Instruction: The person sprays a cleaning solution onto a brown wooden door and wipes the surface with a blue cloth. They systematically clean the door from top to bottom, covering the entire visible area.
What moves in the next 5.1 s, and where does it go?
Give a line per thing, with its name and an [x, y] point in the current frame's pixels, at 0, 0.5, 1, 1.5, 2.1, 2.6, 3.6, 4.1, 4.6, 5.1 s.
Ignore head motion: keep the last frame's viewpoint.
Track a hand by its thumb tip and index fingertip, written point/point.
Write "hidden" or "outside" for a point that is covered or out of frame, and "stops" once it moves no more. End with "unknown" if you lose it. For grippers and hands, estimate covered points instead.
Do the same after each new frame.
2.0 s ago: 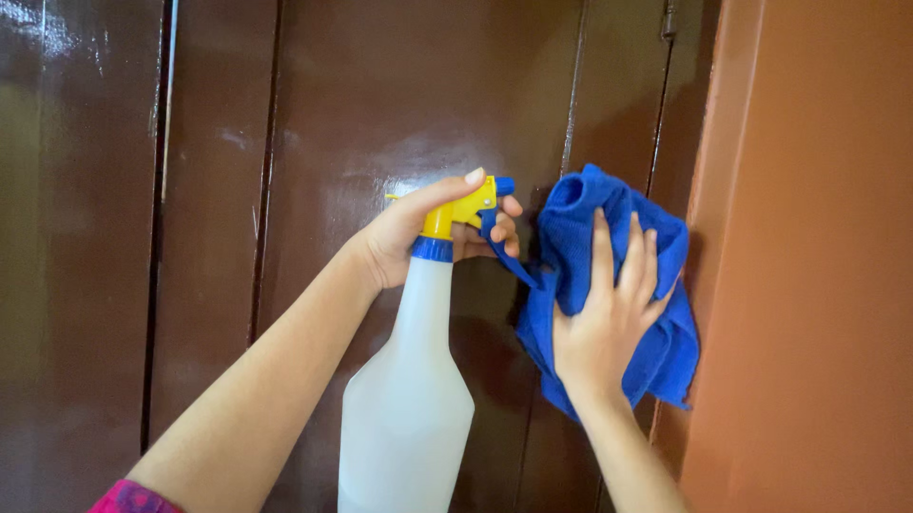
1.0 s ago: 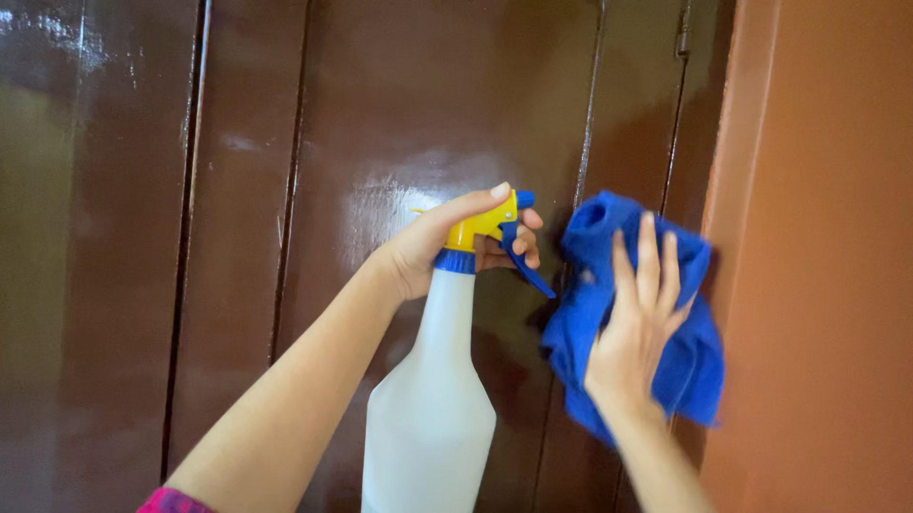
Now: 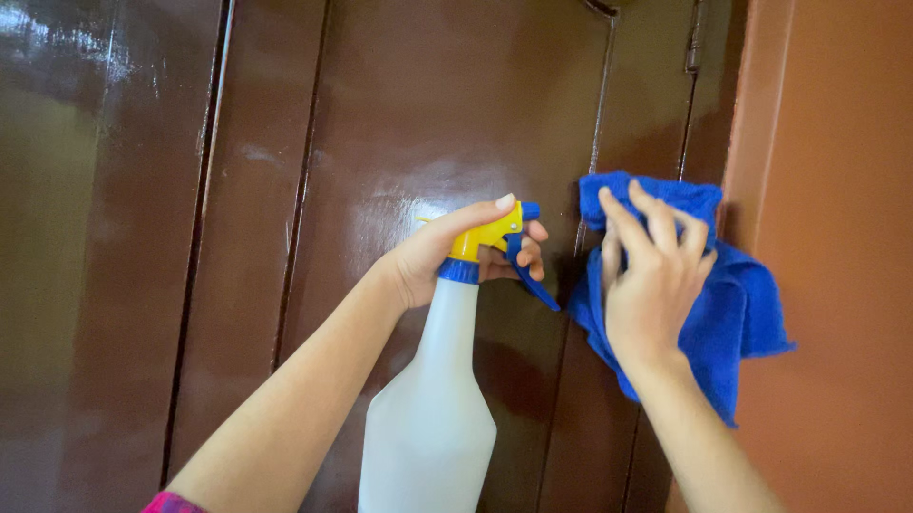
white spray bottle with yellow and blue trigger head: [441, 376] [435, 375] [431, 345] [418, 311] [412, 317] [409, 327] [413, 342] [433, 356] [430, 361] [398, 338]
blue cloth: [673, 288] [646, 250] [625, 187] [617, 176] [634, 191] [616, 182] [585, 226] [636, 234] [598, 267] [605, 262]
left hand: [507, 198]/[538, 236] [506, 204]/[529, 241] [511, 161]/[527, 208] [502, 123]/[512, 176] [500, 138]/[509, 190] [498, 149]/[509, 200] [506, 162]/[519, 213] [512, 176]/[528, 221] [504, 177]/[518, 223] [480, 156]/[487, 201]
right hand: [608, 235]/[605, 201] [587, 192]/[584, 160] [555, 151]/[552, 106] [531, 190]/[541, 127] [584, 177]/[603, 120] [564, 161]/[590, 106] [531, 217]/[546, 159] [573, 213]/[604, 161] [538, 254]/[565, 201] [552, 249]/[584, 199]

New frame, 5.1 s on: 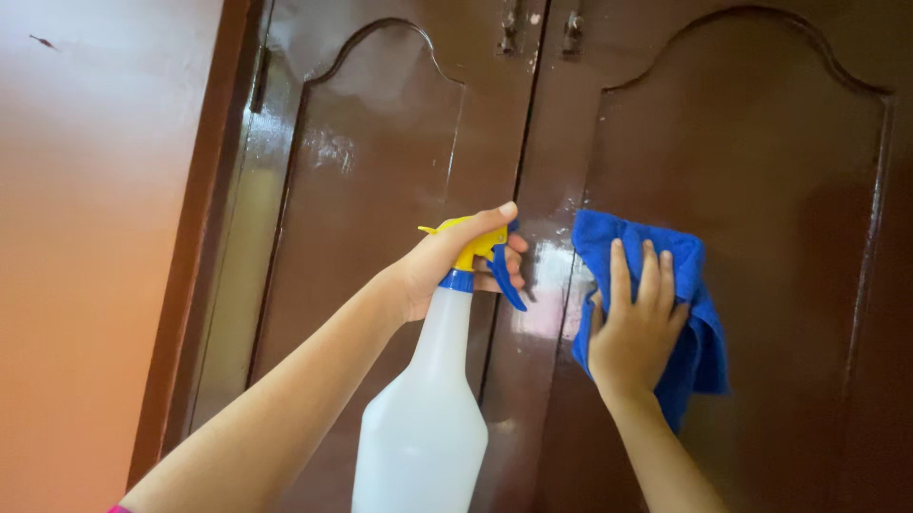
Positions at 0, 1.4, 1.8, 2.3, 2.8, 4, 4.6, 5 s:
white spray bottle with yellow and blue trigger head: [435, 373] [443, 295] [437, 291] [433, 294] [442, 309] [434, 326] [431, 333] [427, 339]
blue cloth: [648, 306] [596, 213] [605, 160] [627, 137] [608, 252] [609, 169] [588, 182] [596, 252]
left hand: [505, 208]/[517, 248] [514, 130]/[519, 155] [518, 134]/[521, 165] [521, 146]/[520, 179] [525, 154]/[528, 189] [518, 179]/[518, 211] [520, 182]/[522, 217] [519, 181]/[523, 220]
right hand: [593, 294]/[619, 244] [533, 204]/[530, 151] [565, 148]/[539, 98] [555, 113]/[577, 68] [540, 231]/[567, 179] [532, 160]/[543, 109] [537, 210]/[505, 154] [523, 290]/[515, 251]

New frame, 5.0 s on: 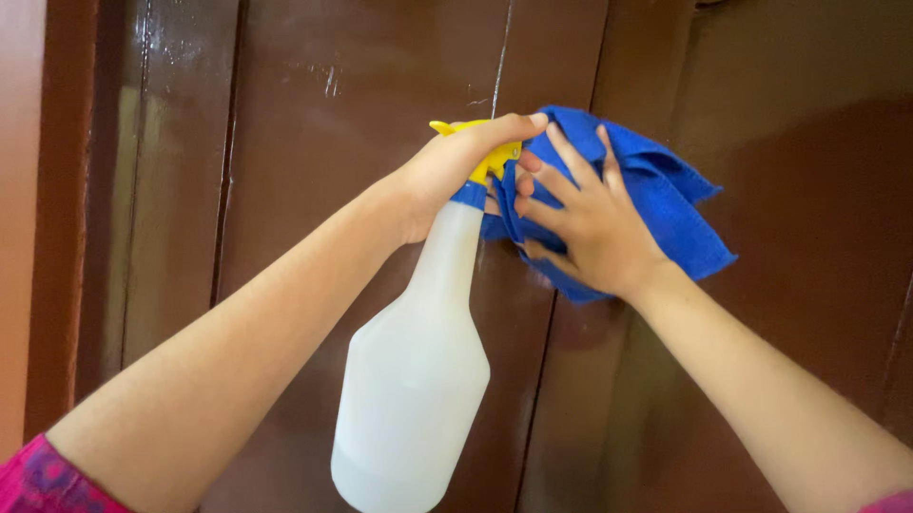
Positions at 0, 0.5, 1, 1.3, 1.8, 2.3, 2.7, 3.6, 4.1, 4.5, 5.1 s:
white spray bottle with yellow and blue trigger head: [427, 316] [434, 322] [430, 321] [425, 321] [421, 330] [422, 341] [423, 362] [431, 424] [415, 457] [408, 461] [411, 472]
blue cloth: [611, 202] [577, 322] [577, 279] [602, 173] [607, 182] [573, 335] [568, 435] [570, 441] [588, 321] [589, 269] [558, 388]
left hand: [537, 118]/[533, 168] [539, 117]/[534, 169] [536, 124]/[534, 175] [535, 129]/[532, 178] [524, 138]/[527, 187] [529, 148]/[528, 195] [526, 182]/[520, 223] [509, 246]/[506, 282] [491, 291]/[487, 320] [481, 295]/[472, 326] [486, 303]/[475, 333]
right hand: [525, 248]/[516, 203] [517, 378]/[475, 334] [523, 332]/[478, 286] [530, 206]/[508, 161] [528, 235]/[513, 187] [508, 387]/[468, 329] [514, 496]/[481, 443] [536, 511]/[480, 459] [534, 367]/[505, 320] [523, 251]/[526, 208] [491, 376]/[514, 322]

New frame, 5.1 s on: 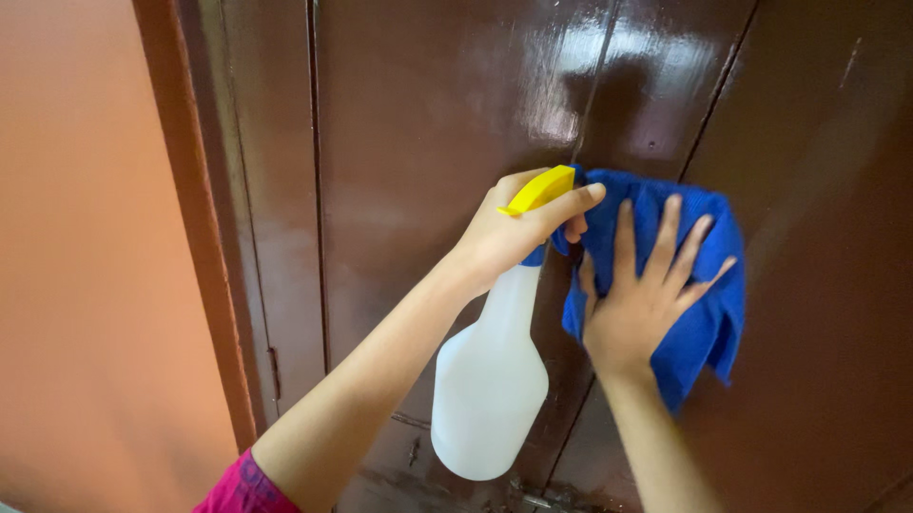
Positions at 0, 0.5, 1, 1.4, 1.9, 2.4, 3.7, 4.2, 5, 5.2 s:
white spray bottle with yellow and blue trigger head: [501, 331] [491, 337] [491, 323] [494, 321] [498, 282] [515, 240] [531, 129] [553, 109] [537, 135] [536, 139]
blue cloth: [656, 278] [631, 327] [685, 197] [690, 203] [709, 135] [695, 180] outside outside outside outside
left hand: [599, 192]/[580, 218] [564, 212]/[569, 214] [588, 201]/[558, 170] [578, 199]/[544, 195] [594, 165]/[560, 160] [614, 103]/[592, 111] outside outside outside/[630, 10] outside/[621, 20]
right hand: [587, 253]/[626, 204] [562, 310]/[583, 263] [603, 183]/[632, 115] [604, 186]/[637, 118] [619, 114]/[652, 39] [623, 164]/[651, 91] outside outside outside outside

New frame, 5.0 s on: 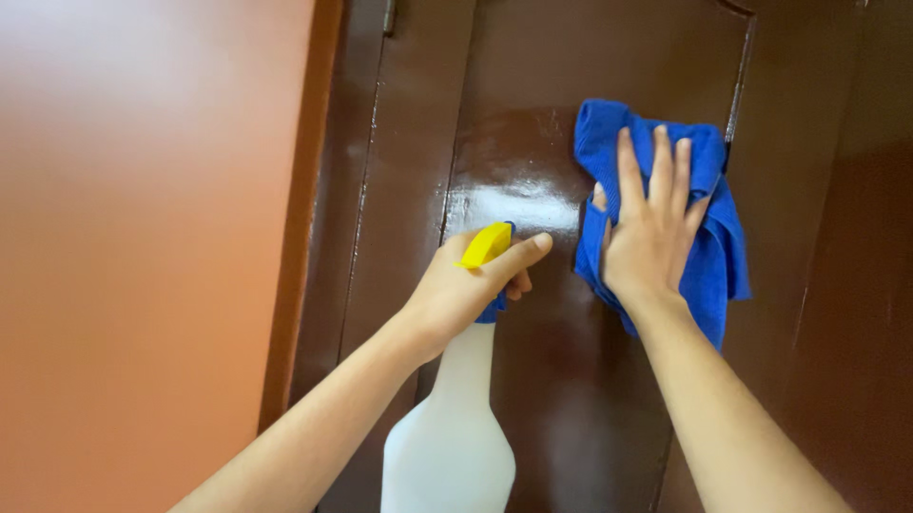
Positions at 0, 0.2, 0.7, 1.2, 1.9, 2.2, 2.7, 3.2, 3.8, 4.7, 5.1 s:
white spray bottle with yellow and blue trigger head: [461, 392] [461, 393] [464, 378] [459, 357] [479, 335] [475, 339] [461, 345] [469, 398] [480, 441] [481, 468] [489, 460]
blue cloth: [660, 218] [660, 208] [670, 165] [661, 139] [607, 130] [603, 121] [699, 122] [681, 199] [675, 269] [641, 317] [597, 315]
left hand: [546, 243]/[526, 281] [544, 245]/[521, 287] [540, 229]/[517, 272] [528, 228]/[511, 267] [556, 232]/[538, 272] [554, 215]/[533, 262] [539, 223]/[520, 265] [542, 255]/[525, 296] [547, 291]/[534, 320] [552, 349]/[546, 363] [558, 342]/[553, 352]
right hand: [598, 188]/[626, 134] [599, 175]/[632, 120] [612, 139]/[646, 81] [597, 107]/[627, 52] [550, 101]/[589, 42] [545, 96]/[570, 36] [638, 78]/[679, 30] [616, 172]/[655, 119] [613, 246]/[645, 196] [576, 291]/[613, 240] [532, 300]/[563, 241]

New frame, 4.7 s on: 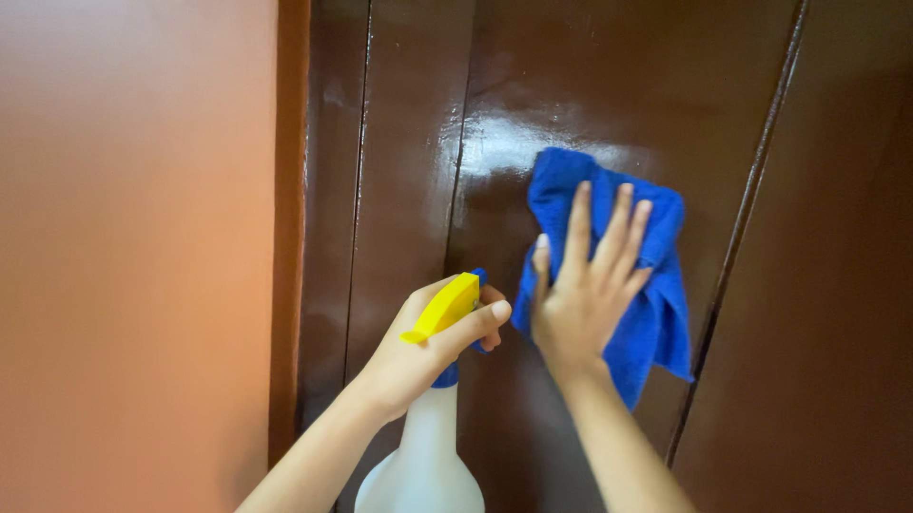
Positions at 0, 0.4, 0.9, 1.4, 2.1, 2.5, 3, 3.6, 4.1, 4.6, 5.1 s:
white spray bottle with yellow and blue trigger head: [431, 420] [436, 416] [441, 421] [429, 426] [422, 429] [419, 402] [404, 380] [399, 380] [416, 366] [413, 349] [406, 368]
blue cloth: [606, 268] [563, 263] [583, 307] [630, 303] [618, 273] [611, 271] [613, 312] [598, 278] [544, 241] [568, 261] [642, 254]
left hand: [504, 310]/[502, 318] [510, 304]/[508, 310] [515, 307]/[512, 321] [502, 317]/[498, 322] [491, 314]/[489, 312] [481, 281]/[478, 275] [471, 246]/[466, 252] [477, 252]/[469, 263] [491, 266]/[479, 282] [495, 273]/[470, 278] [472, 300]/[454, 295]
right hand: [543, 238]/[585, 185] [499, 245]/[532, 185] [514, 310]/[529, 243] [562, 287]/[584, 230] [553, 250]/[588, 202] [550, 253]/[584, 213] [551, 290]/[586, 248] [536, 252]/[586, 215] [477, 225]/[511, 176] [501, 265]/[519, 205] [581, 239]/[618, 192]

